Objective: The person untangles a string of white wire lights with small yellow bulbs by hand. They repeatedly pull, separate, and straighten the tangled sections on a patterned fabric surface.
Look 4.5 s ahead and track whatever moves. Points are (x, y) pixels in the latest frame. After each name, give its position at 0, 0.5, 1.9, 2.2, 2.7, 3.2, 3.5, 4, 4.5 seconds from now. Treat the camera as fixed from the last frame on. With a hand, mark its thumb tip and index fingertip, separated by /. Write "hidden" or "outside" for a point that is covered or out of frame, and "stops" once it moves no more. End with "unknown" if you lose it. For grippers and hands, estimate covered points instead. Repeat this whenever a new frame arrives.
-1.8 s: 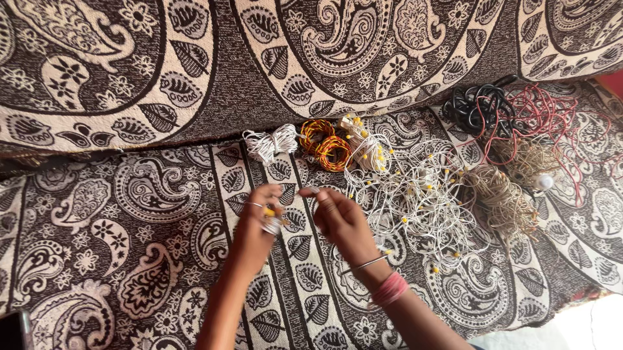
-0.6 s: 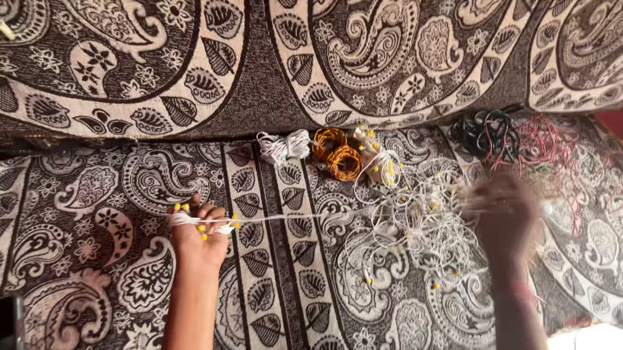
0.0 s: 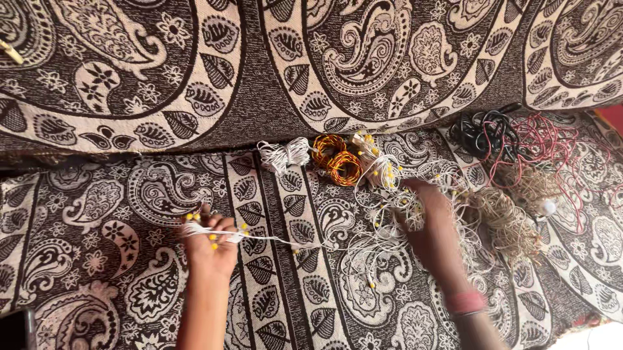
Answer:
white string lights with yellow bulbs: (214, 232) (223, 232) (227, 240) (231, 241) (241, 238) (249, 222) (251, 223) (256, 230) (241, 223)
left hand: (193, 208)/(209, 209) (199, 199)/(223, 198) (208, 197)/(220, 228) (212, 197)/(225, 228) (223, 197)/(237, 229) (231, 205)/(257, 225) (230, 198)/(260, 203) (233, 195)/(275, 193) (208, 192)/(243, 179)
right hand: (393, 215)/(406, 182) (283, 271)/(284, 233) (266, 289)/(266, 286) (278, 263)/(284, 234) (273, 260)/(277, 247) (312, 227)/(309, 238) (309, 232)/(309, 231) (310, 228)/(306, 225) (286, 245)/(285, 240)

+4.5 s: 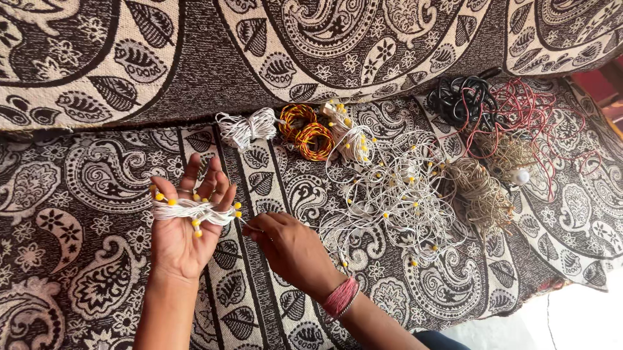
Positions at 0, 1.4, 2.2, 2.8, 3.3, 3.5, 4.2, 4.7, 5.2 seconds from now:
white string lights with yellow bulbs: (196, 211) (175, 211) (206, 209) (252, 223) (198, 211) (187, 209) (104, 224) (96, 218) (70, 239)
left hand: (152, 177)/(198, 160) (122, 192)/(162, 172) (202, 184)/(216, 173) (255, 211)/(249, 181) (179, 184)/(212, 181) (173, 177)/(206, 170) (81, 203)/(84, 190) (72, 204)/(88, 183) (58, 207)/(68, 197)
right hand: (250, 234)/(249, 228) (254, 236)/(267, 242) (288, 197)/(264, 197) (263, 225)/(248, 215) (260, 224)/(253, 229) (286, 201)/(288, 212) (370, 173)/(369, 174) (465, 161)/(479, 154) (482, 164)/(491, 157)

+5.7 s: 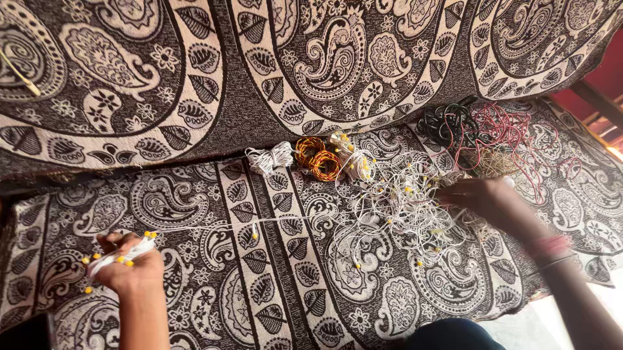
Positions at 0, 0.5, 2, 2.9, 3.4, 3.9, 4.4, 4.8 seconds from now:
white string lights with yellow bulbs: (124, 254) (145, 250) (236, 242) (236, 236) (264, 249) (244, 236) (258, 243) (264, 241)
left hand: (84, 265)/(103, 238) (117, 244)/(133, 230) (210, 217)/(239, 209) (233, 213)/(238, 205) (268, 245)/(266, 215) (243, 242)/(246, 214) (243, 217)/(276, 212) (262, 219)/(276, 215)
right hand: (450, 201)/(434, 192) (516, 129)/(511, 122) (287, 239)/(285, 236) (275, 244)/(274, 251) (289, 227)/(276, 230) (270, 259)/(260, 259) (273, 260)/(278, 234) (278, 255)/(281, 238)

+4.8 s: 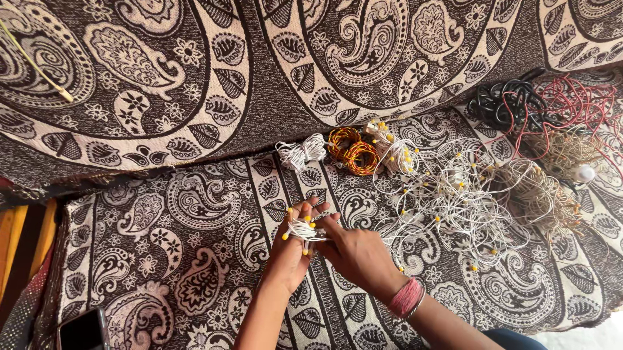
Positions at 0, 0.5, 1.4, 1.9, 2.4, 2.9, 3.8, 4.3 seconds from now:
white string lights with yellow bulbs: (303, 229) (310, 227) (308, 226) (302, 223) (278, 219) (289, 231) (259, 220) (305, 216)
left hand: (301, 206)/(316, 201) (314, 212)/(322, 220) (299, 208)/(318, 207) (287, 209)/(313, 206) (266, 202)/(304, 205) (259, 203)/(316, 208) (229, 204)/(275, 185) (286, 199)/(323, 188)
right hand: (317, 245)/(321, 227) (331, 232)/(329, 216) (337, 237)/(335, 192) (326, 250)/(328, 197) (352, 220)/(345, 215) (372, 199)/(367, 199) (328, 258)/(326, 256) (364, 180)/(343, 179)

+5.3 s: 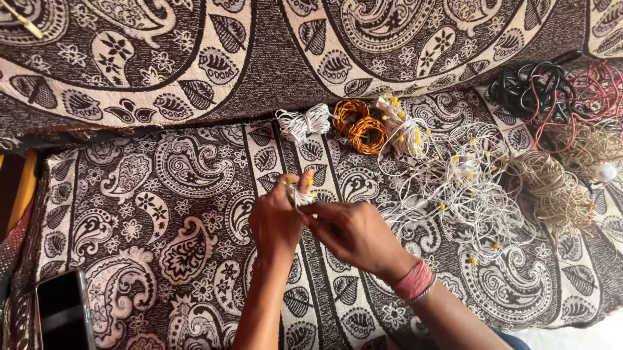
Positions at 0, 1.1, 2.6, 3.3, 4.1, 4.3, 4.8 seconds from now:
white string lights with yellow bulbs: (301, 195) (293, 191) (302, 197) (286, 193) (284, 189) (279, 190) (271, 189)
left hand: (304, 176)/(292, 189) (270, 158)/(328, 164) (309, 190)/(300, 163) (270, 170)/(302, 181) (249, 159)/(318, 149) (251, 159)/(305, 142) (257, 160)/(287, 143)
right hand: (308, 223)/(300, 214) (378, 165)/(377, 164) (335, 171)/(326, 180) (316, 211)/(315, 204) (355, 177)/(350, 170) (343, 196)/(338, 195) (327, 216)/(323, 214)

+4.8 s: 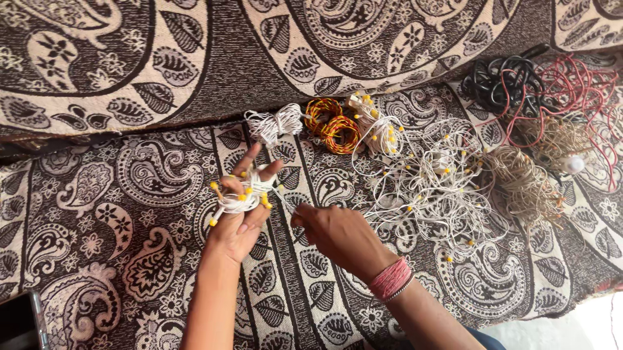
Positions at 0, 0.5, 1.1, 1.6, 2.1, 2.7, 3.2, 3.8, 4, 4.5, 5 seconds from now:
white string lights with yellow bulbs: (244, 197) (287, 214) (273, 201) (270, 205) (270, 207) (283, 212) (261, 205) (227, 191) (230, 188) (262, 212) (243, 202)
left hand: (225, 169)/(259, 147) (296, 200)/(304, 183) (289, 189)/(275, 194) (253, 180)/(296, 198) (250, 177)/(304, 192) (253, 174)/(321, 181) (247, 182)/(282, 155) (229, 171)/(226, 148) (233, 173)/(227, 147) (269, 210)/(249, 175) (231, 181)/(265, 193)
right hand: (305, 222)/(301, 220) (308, 196)/(313, 201) (288, 224)/(277, 211) (293, 237)/(280, 229) (298, 234)/(291, 221) (323, 201)/(320, 199) (310, 215)/(319, 217) (341, 193)/(346, 189) (342, 184)/(343, 190) (291, 217)/(275, 206) (322, 207)/(308, 193)

